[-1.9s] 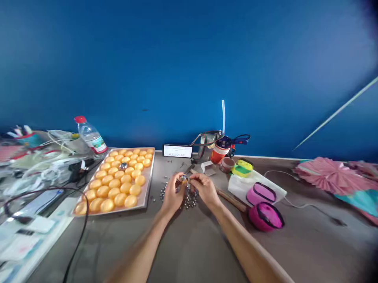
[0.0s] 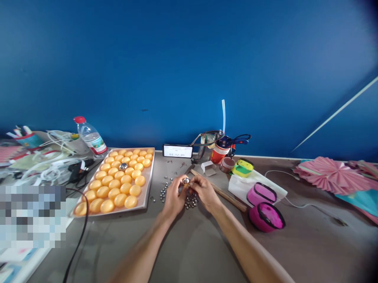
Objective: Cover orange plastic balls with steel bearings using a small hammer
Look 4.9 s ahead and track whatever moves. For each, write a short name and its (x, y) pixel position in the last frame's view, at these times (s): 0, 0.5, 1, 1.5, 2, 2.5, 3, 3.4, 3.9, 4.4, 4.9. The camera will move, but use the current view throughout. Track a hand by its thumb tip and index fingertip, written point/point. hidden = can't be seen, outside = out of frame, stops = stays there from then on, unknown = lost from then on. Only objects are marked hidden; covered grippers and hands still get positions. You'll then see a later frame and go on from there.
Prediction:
orange ball partly covered with steel studs: (185, 182) (186, 182) (181, 180) (174, 176) (175, 178) (172, 176) (174, 176) stops
small wooden-handled hammer: (217, 190) (217, 190) (217, 190) (217, 190) (217, 191) (215, 190) (203, 190) (204, 189) (215, 189) stops
left hand: (186, 186)/(186, 178) (186, 187)/(187, 178) (183, 181)/(182, 176) (178, 178)/(173, 171) (179, 179)/(174, 172) (177, 178)/(170, 168) (178, 180)/(173, 171) (178, 179)/(172, 170) (171, 175)/(174, 172) stops
right hand: (189, 184)/(191, 185) (189, 184)/(191, 185) (196, 178)/(195, 178) (204, 181)/(202, 175) (205, 181)/(203, 179) (204, 179)/(201, 177) (196, 182)/(195, 189) (197, 181)/(194, 186) (203, 182)/(200, 180) (194, 183)/(191, 179) (191, 190)/(189, 188)

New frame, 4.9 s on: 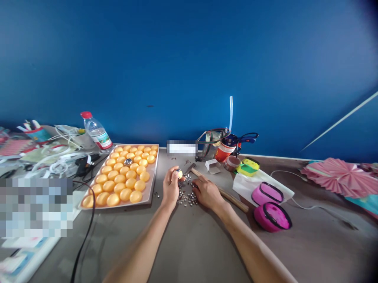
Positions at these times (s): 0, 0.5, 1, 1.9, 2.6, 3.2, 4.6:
orange ball partly covered with steel studs: (180, 174) (182, 175) (185, 176) (189, 175) (190, 176) (191, 178) (186, 176)
left hand: (176, 171)/(179, 168) (177, 172)/(181, 169) (181, 173)/(185, 170) (186, 176)/(186, 170) (188, 178)/(189, 172) (191, 180)/(191, 174) (184, 174)/(184, 171)
right hand: (195, 187)/(193, 185) (199, 183)/(194, 184) (202, 182)/(203, 181) (198, 176)/(199, 175) (196, 178)/(196, 179) (195, 180)/(197, 180) (205, 181)/(204, 177)

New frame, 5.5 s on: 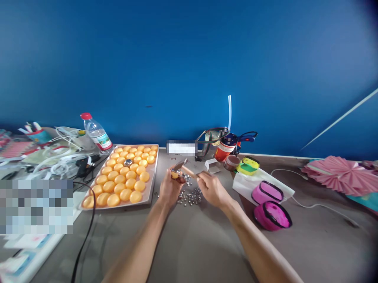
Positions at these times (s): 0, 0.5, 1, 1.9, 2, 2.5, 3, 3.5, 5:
orange ball partly covered with steel studs: (176, 175) (175, 174) (174, 173) (177, 174) (177, 174) (173, 174) (169, 174) (176, 174) (188, 176)
small wooden-handled hammer: (207, 187) (206, 186) (216, 183) (220, 190) stops
left hand: (171, 168)/(177, 168) (170, 168)/(176, 167) (168, 167)/(174, 166) (177, 171)/(178, 169) (176, 170)/(177, 169) (170, 168)/(175, 169) (166, 167)/(171, 168) (173, 169)/(176, 168) (188, 177)/(186, 171)
right hand: (200, 178)/(199, 184) (199, 180)/(197, 185) (206, 175)/(204, 175) (201, 179)/(199, 176) (199, 182)/(196, 178) (200, 183)/(197, 184) (200, 186)/(197, 189) (202, 183)/(198, 182) (195, 179)/(195, 179)

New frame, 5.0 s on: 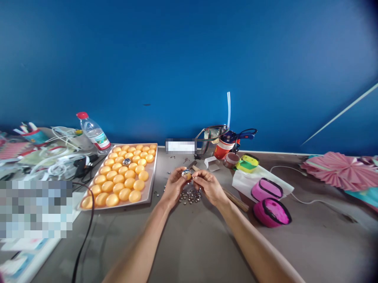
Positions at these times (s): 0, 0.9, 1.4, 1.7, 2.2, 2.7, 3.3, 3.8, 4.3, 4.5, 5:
left hand: (187, 175)/(186, 170) (188, 178)/(187, 171) (189, 178)/(188, 172) (189, 179)/(188, 172) (191, 180)/(190, 173) (191, 179)/(190, 173) (187, 177)/(186, 171) (186, 176)/(185, 169) (186, 176)/(185, 170) (186, 176)/(185, 171) (180, 171)/(181, 165)
right hand: (194, 178)/(195, 177) (194, 176)/(195, 177) (195, 176)/(196, 178) (194, 176)/(196, 177) (194, 178)/(197, 178) (194, 177)/(198, 179) (198, 177)/(190, 173) (194, 177)/(190, 170) (194, 180)/(188, 170) (194, 180)/(187, 169) (203, 176)/(200, 171)

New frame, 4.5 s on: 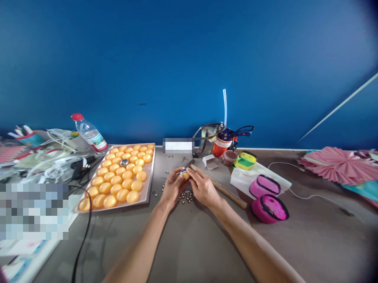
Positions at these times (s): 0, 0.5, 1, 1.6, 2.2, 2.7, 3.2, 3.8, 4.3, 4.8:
orange ball partly covered with steel studs: (184, 174) (180, 170) (177, 170) (172, 169) (171, 169) (170, 170) (173, 170) (178, 171) (181, 171) (186, 174)
small wooden-handled hammer: (217, 186) (217, 185) (217, 186) (209, 182) (208, 180) (218, 184) stops
left hand: (183, 175)/(183, 170) (177, 171)/(178, 164) (173, 169)/(176, 161) (169, 167)/(171, 163) (168, 166)/(171, 164) (168, 167)/(168, 163) (177, 171)/(174, 164) (179, 173)/(178, 164) (182, 174)/(180, 165) (188, 178)/(184, 169)
right hand: (192, 179)/(185, 169) (201, 174)/(198, 170) (204, 175)/(204, 175) (201, 173)/(199, 179) (201, 174)/(198, 178) (207, 174)/(207, 173) (201, 176)/(197, 175) (200, 176)/(196, 177) (195, 174)/(194, 172) (190, 176)/(191, 177)

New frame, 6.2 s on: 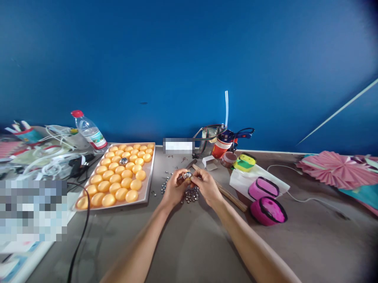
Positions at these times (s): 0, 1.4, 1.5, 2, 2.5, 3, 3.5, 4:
orange ball partly covered with steel studs: (187, 176) (178, 171) (178, 171) (180, 172) (185, 173) (186, 173) (186, 174) (182, 172)
left hand: (191, 180)/(188, 173) (176, 169)/(175, 167) (177, 169)/(175, 167) (178, 170)/(178, 167) (185, 175)/(184, 169) (186, 176)/(185, 170) (187, 177)/(186, 170) (182, 173)/(181, 169)

